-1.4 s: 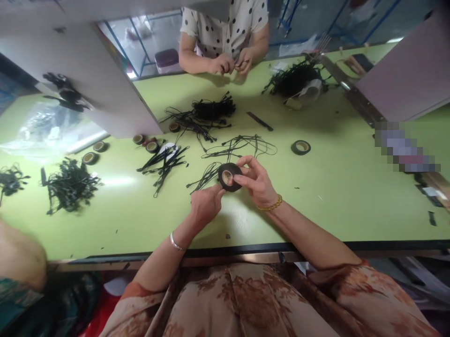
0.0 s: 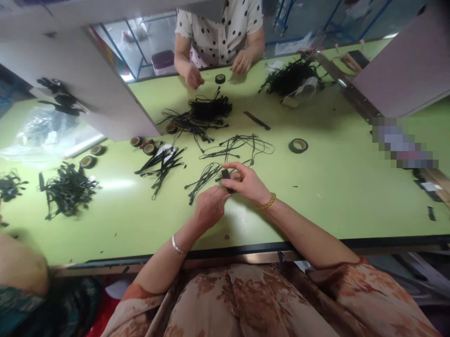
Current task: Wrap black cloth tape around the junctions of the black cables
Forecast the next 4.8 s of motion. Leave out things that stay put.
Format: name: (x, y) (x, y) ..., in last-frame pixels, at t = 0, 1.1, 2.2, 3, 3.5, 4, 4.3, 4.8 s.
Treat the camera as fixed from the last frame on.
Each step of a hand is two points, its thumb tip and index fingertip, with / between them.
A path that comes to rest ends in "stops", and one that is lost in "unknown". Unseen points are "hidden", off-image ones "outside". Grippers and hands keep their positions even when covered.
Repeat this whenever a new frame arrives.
black cloth tape roll: (227, 179) (216, 188) (225, 190) (228, 182) (229, 177) (225, 184) (223, 187) (222, 183)
black cable with connectors: hidden (204, 184) (215, 191) hidden hidden (208, 182) (207, 181) hidden
left hand: (227, 194)/(228, 200) (205, 180)/(209, 180) (219, 192)/(218, 194) (227, 198)/(225, 199) (221, 190)/(221, 191) (210, 181)/(209, 186) (209, 180)/(205, 189) (225, 195)/(223, 200)
right hand: (220, 181)/(221, 168) (220, 202)/(220, 185) (226, 182)/(227, 188) (223, 180)/(223, 171) (234, 184)/(235, 163) (229, 196)/(228, 178) (228, 200)/(223, 185) (220, 178)/(215, 173)

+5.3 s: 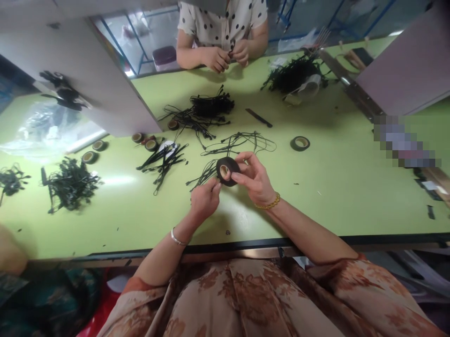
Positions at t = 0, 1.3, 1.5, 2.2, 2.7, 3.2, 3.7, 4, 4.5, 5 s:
black cloth tape roll: (228, 171) (223, 179) (222, 189) (222, 186) (222, 185) (228, 175) (231, 174) (232, 185) stops
black cable with connectors: hidden (212, 184) (215, 183) (223, 183) (217, 190) (222, 196) (209, 183) (210, 183) (219, 185) (218, 184)
left hand: (219, 184)/(216, 192) (215, 182)/(216, 187) (217, 184)/(218, 186) (218, 186)/(223, 187) (221, 189)/(223, 188) (225, 193)/(223, 198) (212, 182)/(212, 184) (212, 184)/(213, 185) (218, 188)/(221, 186) (216, 190)/(219, 187)
right hand: (232, 176)/(238, 162) (223, 182)/(217, 175) (224, 182)/(222, 179) (225, 185)/(228, 190) (224, 168)/(219, 172) (229, 175)/(235, 161) (240, 176)/(242, 162) (231, 174)/(225, 178) (222, 189)/(219, 186) (220, 186)/(221, 190)

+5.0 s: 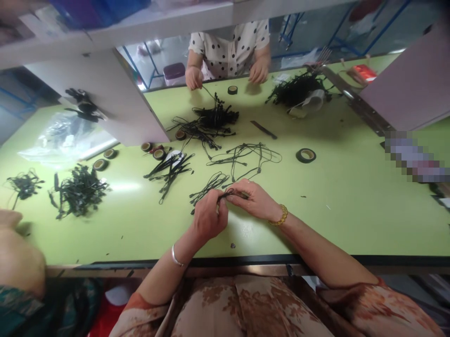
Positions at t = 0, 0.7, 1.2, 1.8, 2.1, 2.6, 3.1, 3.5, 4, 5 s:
black cloth tape roll: (241, 196) (236, 199) (233, 201) (234, 201) (234, 201) (235, 204) (235, 204) (235, 204) (234, 202) (227, 204)
black cable with connectors: (224, 195) (223, 194) (223, 194) (212, 194) (215, 193) (223, 194) (228, 195) (226, 189) (224, 198) (217, 178)
left hand: (221, 200)/(225, 198) (221, 195)/(220, 206) (220, 195)/(217, 205) (213, 182)/(213, 199) (217, 185)/(218, 201) (223, 188)/(224, 206) (227, 199)/(226, 207) (222, 194)/(219, 202) (229, 198)/(224, 211) (206, 183)/(205, 174)
right hand: (226, 197)/(227, 200) (223, 199)/(227, 203) (224, 198)/(225, 201) (222, 205)/(217, 195) (227, 193)/(223, 189) (224, 193)/(232, 200) (225, 192)/(240, 199) (236, 177)/(231, 182) (230, 198)/(232, 202) (235, 183)/(235, 192)

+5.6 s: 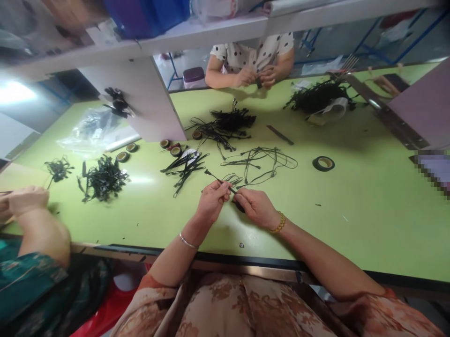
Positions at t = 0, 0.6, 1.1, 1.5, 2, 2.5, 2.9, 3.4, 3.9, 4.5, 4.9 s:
black cable with connectors: (225, 185) (224, 186) (228, 189) (224, 190) (219, 184) (187, 167) hidden hidden hidden hidden hidden
black cable with connectors: hidden hidden hidden hidden hidden (219, 185) (219, 185) (223, 182) (223, 183) (220, 176) (219, 168)
left hand: (229, 184)/(229, 187) (230, 184)/(226, 190) (229, 186)/(228, 185) (226, 183)/(217, 192) (229, 181)/(231, 190) (192, 180)/(189, 175) (190, 174)/(190, 171) (217, 187)/(215, 190) (213, 186)/(211, 184) (213, 178)/(209, 181) (203, 176)/(202, 177)
right hand: (235, 195)/(238, 205) (233, 197)/(235, 208) (235, 195)/(232, 208) (231, 199)/(230, 209) (230, 203)/(232, 213) (235, 198)/(236, 200) (234, 214)/(240, 204) (240, 191)/(239, 191) (239, 184)/(236, 183) (233, 174)/(233, 170) (240, 168)/(240, 166)

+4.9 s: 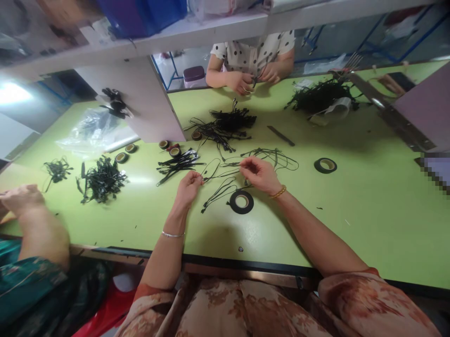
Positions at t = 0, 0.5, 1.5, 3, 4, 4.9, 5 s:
black cloth tape roll: (241, 201) (241, 201) (241, 201) (241, 201) (241, 201) (232, 193) (230, 185)
black cable with connectors: (219, 170) (216, 169) (226, 183) (218, 189) (228, 187) (211, 168) (215, 168)
left hand: (203, 178)/(202, 179) (209, 178)/(208, 180) (220, 189)/(226, 182) (214, 187)/(212, 187) (224, 202)/(224, 200) (213, 182)/(209, 180) (216, 184)/(210, 182)
right hand: (240, 170)/(240, 168) (250, 161)/(250, 152) (228, 185)/(235, 192) (226, 188)/(225, 192) (237, 181)/(241, 186) (234, 197)/(229, 191) (234, 188)/(228, 182)

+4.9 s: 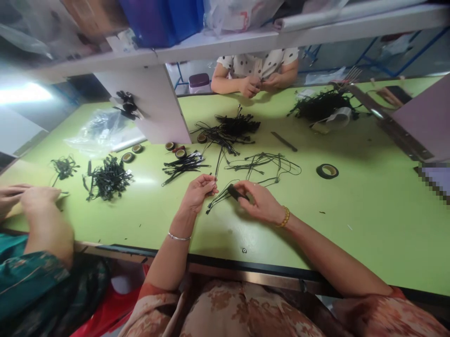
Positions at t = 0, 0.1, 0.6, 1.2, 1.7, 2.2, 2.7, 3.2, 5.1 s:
black cloth tape roll: (237, 194) (235, 185) (231, 185) (233, 185) (231, 184) (233, 183) (229, 180) (227, 176) (234, 182)
black cable with connectors: (218, 168) (221, 168) (227, 169) (232, 171) (232, 171) (234, 173) (234, 175) (224, 188) (224, 191)
left hand: (219, 183)/(214, 181) (222, 184)/(216, 182) (224, 183)/(217, 183) (228, 183)/(223, 184) (225, 184)/(216, 181) (226, 184)/(224, 182) (226, 184)/(221, 185) (223, 185)/(221, 185) (226, 187)/(224, 191)
right hand: (239, 198)/(234, 192) (239, 189)/(234, 183) (230, 188)/(226, 184) (226, 183)/(231, 184) (225, 185)/(226, 178) (227, 186)/(226, 176) (226, 188)/(222, 175) (229, 188)/(224, 172) (233, 189)/(237, 174)

